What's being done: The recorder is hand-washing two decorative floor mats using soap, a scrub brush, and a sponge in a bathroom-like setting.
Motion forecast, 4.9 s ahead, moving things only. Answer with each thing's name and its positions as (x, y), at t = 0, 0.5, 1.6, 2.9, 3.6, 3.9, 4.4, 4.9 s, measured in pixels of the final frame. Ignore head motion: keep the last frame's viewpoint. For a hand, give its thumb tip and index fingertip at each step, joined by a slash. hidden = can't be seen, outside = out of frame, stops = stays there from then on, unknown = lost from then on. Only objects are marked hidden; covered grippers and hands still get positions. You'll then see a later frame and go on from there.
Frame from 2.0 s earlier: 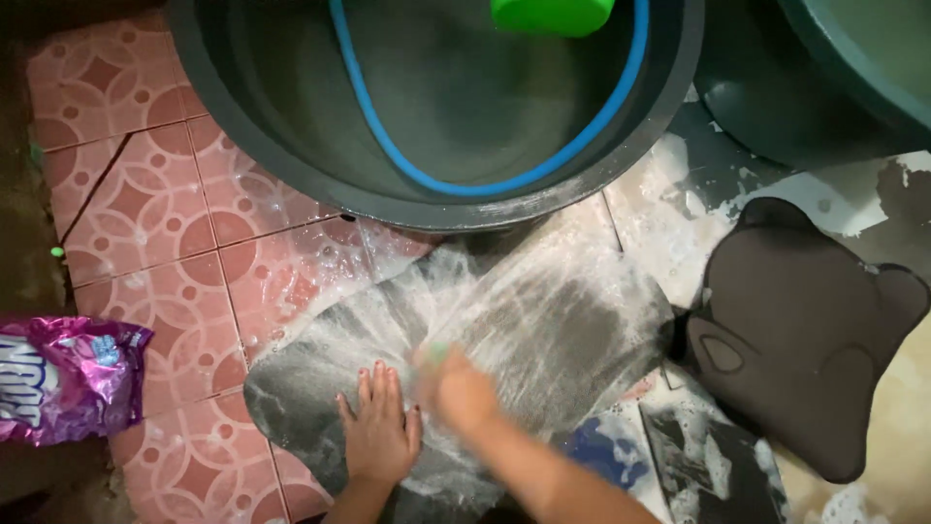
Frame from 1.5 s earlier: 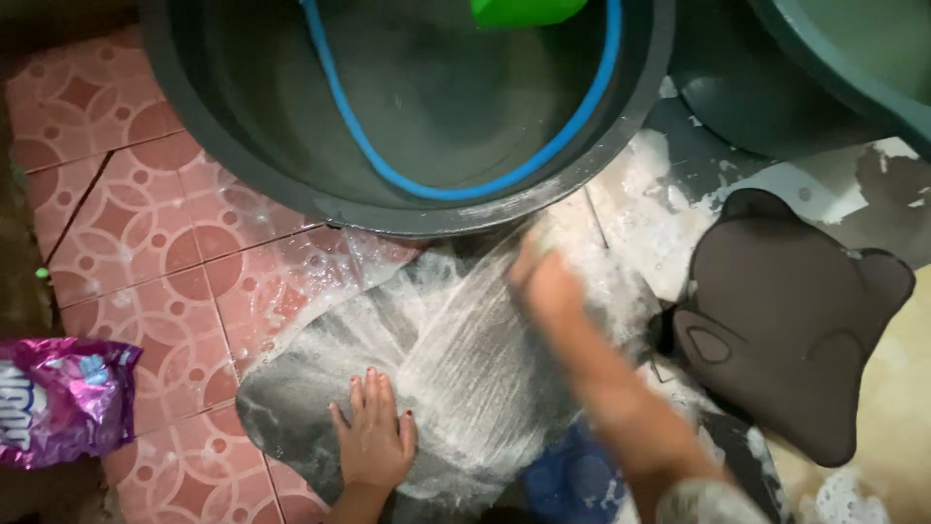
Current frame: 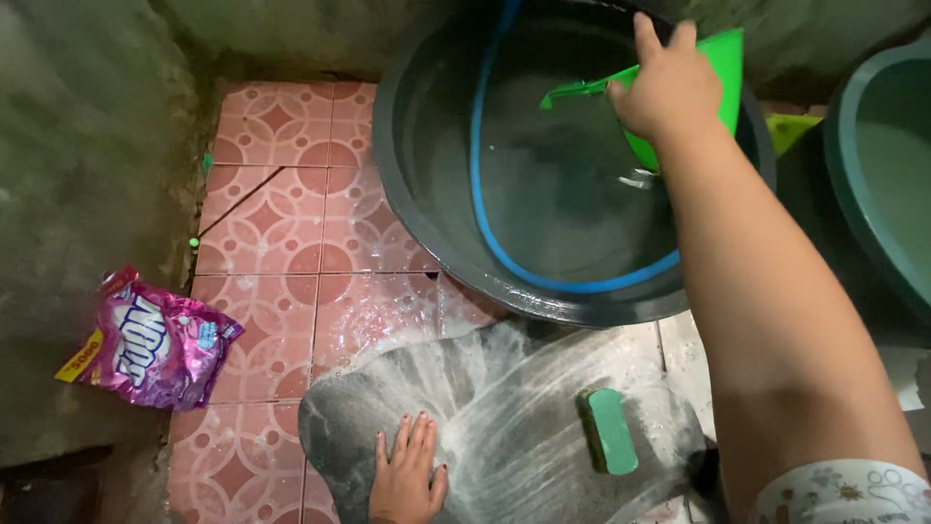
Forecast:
green scrub brush: (611, 431) (611, 431) (611, 431) (611, 431) (614, 396) (518, 424) (685, 357) (522, 474)
green plastic water dipper: (691, 99) (619, 82) (612, 215) (645, 267) (622, 199) stops
left hand: (441, 471)/(427, 422) (443, 471)/(430, 424) (463, 475)/(447, 420) (489, 342)/(502, 342) (463, 430)/(453, 382) (434, 432)/(415, 392) (425, 455)/(413, 412) (425, 453)/(414, 410)
right hand: (610, 95)/(644, 18) (635, 134)/(699, 109) (588, 282)/(588, 294) (622, 330)/(634, 310) (601, 404)/(643, 375) (510, 445)/(525, 436) (667, 370)/(681, 335) (526, 510)/(517, 487)

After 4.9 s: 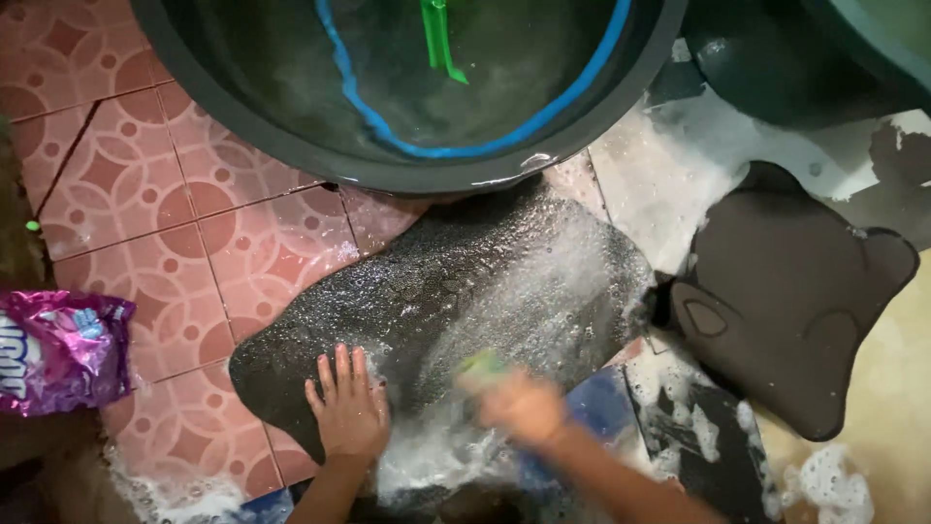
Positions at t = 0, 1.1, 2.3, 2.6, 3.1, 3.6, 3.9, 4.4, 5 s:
yellow cartoon animal floor mat with gray back: (448, 332) (448, 332) (448, 332) (448, 332) (448, 332) (443, 364) (447, 383) (442, 391) (441, 377)
green scrub brush: (483, 374) (492, 286) (598, 234) (435, 432) (586, 258) (587, 298) (537, 361) (539, 212) (529, 264)
left hand: (380, 387)/(355, 350) (377, 388)/(353, 352) (372, 389)/(351, 354) (372, 391)/(352, 356) (381, 394)/(355, 357) (377, 416)/(352, 376) (385, 426)/(352, 393) stops
right hand: (491, 405)/(478, 387) (484, 280)/(474, 293) (574, 245)/(591, 227) (435, 468)/(417, 433) (573, 271)/(585, 232) (574, 311)/(590, 271) (519, 382)/(523, 340) (526, 227)/(539, 207) (526, 296)/(532, 297)

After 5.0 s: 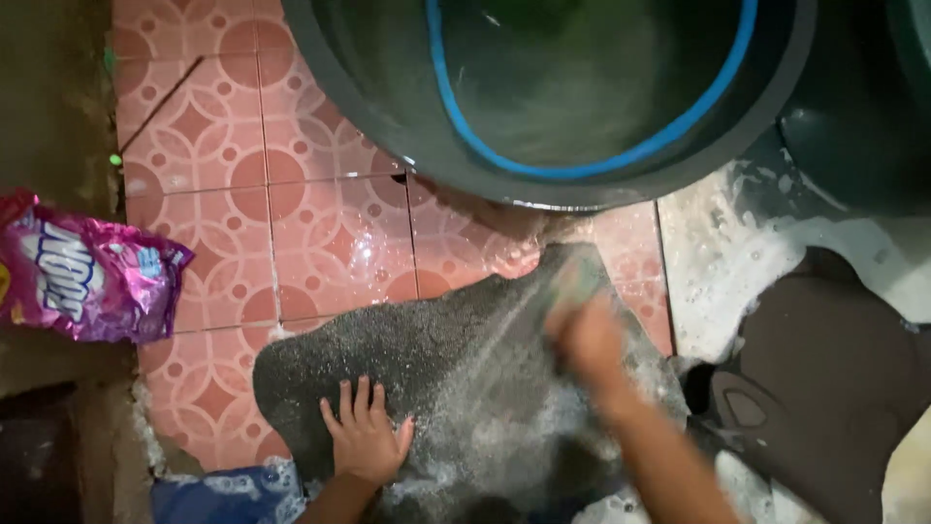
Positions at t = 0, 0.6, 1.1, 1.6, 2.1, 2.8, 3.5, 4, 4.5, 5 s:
yellow cartoon animal floor mat with gray back: (468, 393) (468, 393) (468, 393) (469, 399) (461, 420) (441, 407) (509, 397) (511, 398) (481, 399) (484, 382)
green scrub brush: (573, 288) (488, 364) (475, 435) (470, 323) (460, 281) (558, 397) (629, 420) (627, 427) (569, 464) (485, 431)
left hand: (409, 424)/(377, 391) (413, 424)/(380, 387) (413, 421)/(380, 387) (410, 410)/(382, 370) (413, 414)/(394, 366) (433, 372)/(453, 321) (429, 480)/(408, 466) (453, 474)/(440, 470) (372, 425)/(356, 418) (453, 466)/(433, 409)
right hand: (564, 320)/(570, 322) (486, 381)/(508, 353) (473, 460)/(462, 415) (461, 351)/(462, 303) (448, 305)/(449, 261) (544, 412)/(562, 367) (611, 421)/(649, 398) (625, 421)/(667, 399) (551, 480)/(588, 441) (486, 465)/(468, 436)

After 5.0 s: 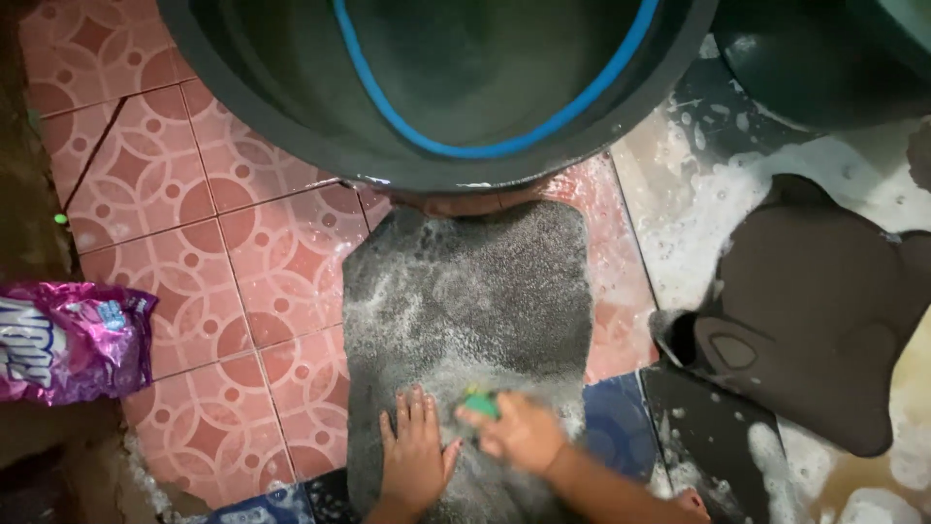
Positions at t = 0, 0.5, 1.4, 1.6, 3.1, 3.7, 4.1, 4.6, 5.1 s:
green scrub brush: (482, 409) (526, 302) (459, 391) (515, 214) (377, 254) (447, 245) (514, 384) (508, 281) (577, 195)
left hand: (456, 449)/(428, 397) (461, 441)/(427, 392) (459, 442)/(395, 395) (466, 443)/(395, 395) (465, 446)/(397, 396) (426, 370)/(395, 325) stops
right hand: (488, 442)/(465, 417) (513, 315)/(530, 316) (471, 410)/(471, 381) (501, 231)/(518, 206) (372, 278)/(361, 239) (440, 267)/(434, 227) (514, 398)/(503, 358) (501, 285)/(513, 279) (558, 219)/(569, 178)

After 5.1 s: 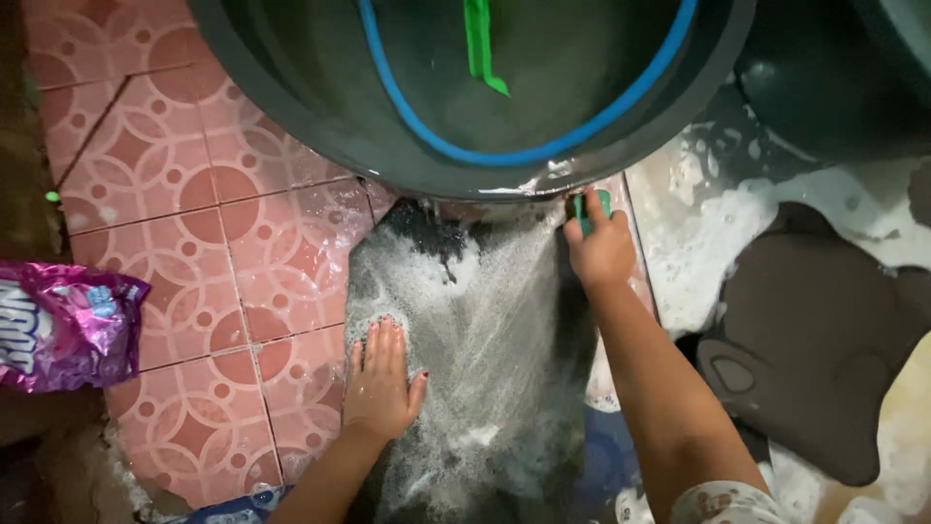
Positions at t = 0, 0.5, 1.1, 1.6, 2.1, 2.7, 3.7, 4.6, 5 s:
green scrub brush: (588, 213) (546, 315) (477, 399) (509, 321) (397, 218) (424, 241) (520, 309) (474, 394) (655, 236)
right hand: (567, 234)/(581, 195) (532, 345)/(550, 318) (466, 430)/(459, 395) (498, 345)/(501, 305) (399, 252)/(392, 213) (417, 272)/(407, 230) (529, 320)/(539, 308) (479, 410)/(473, 393) (635, 242)/(666, 209)

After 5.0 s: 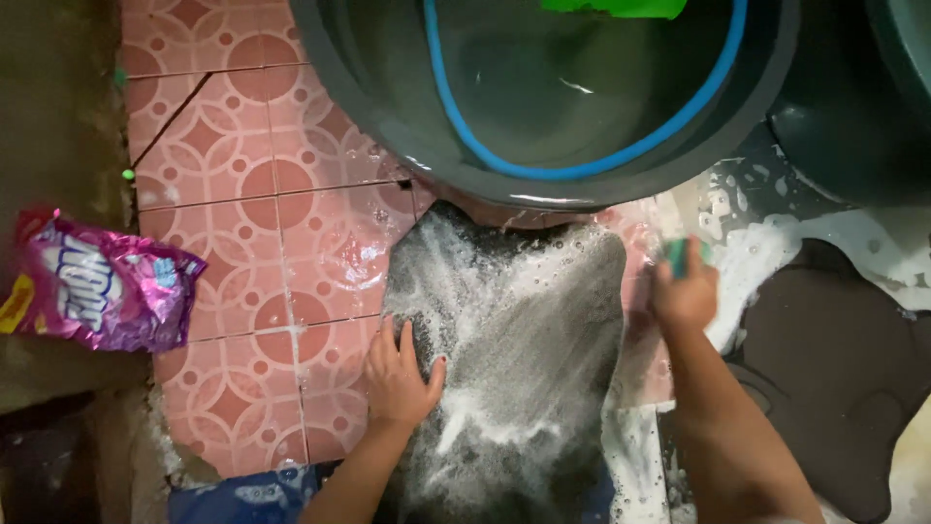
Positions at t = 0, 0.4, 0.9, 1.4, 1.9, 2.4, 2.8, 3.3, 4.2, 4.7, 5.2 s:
yellow cartoon animal floor mat with gray back: (502, 371) (501, 384) (551, 387) (557, 422) (585, 354) (511, 333) (507, 328) (495, 325) (488, 342) (495, 340) (495, 340)
green scrub brush: (681, 261) (712, 317) (723, 331) stops
left hand: (440, 361)/(404, 325) (419, 382)/(375, 363) (486, 448)/(491, 418) (443, 471)/(439, 458) (394, 481)/(430, 426) (470, 472)/(483, 443) (477, 475)/(471, 392) (383, 310)/(325, 279) (351, 302)/(333, 292) (446, 254)/(462, 252) (425, 271)/(439, 273)
right hand: (661, 265)/(694, 235) (644, 302)/(679, 280) (446, 326)/(499, 264) (618, 319)/(634, 302) (740, 295)/(744, 262) (639, 362)/(649, 343) (588, 318)/(616, 294) (545, 344)/(571, 300) (668, 247)/(661, 238) (570, 118)/(535, 136) (691, 63)/(672, 73)

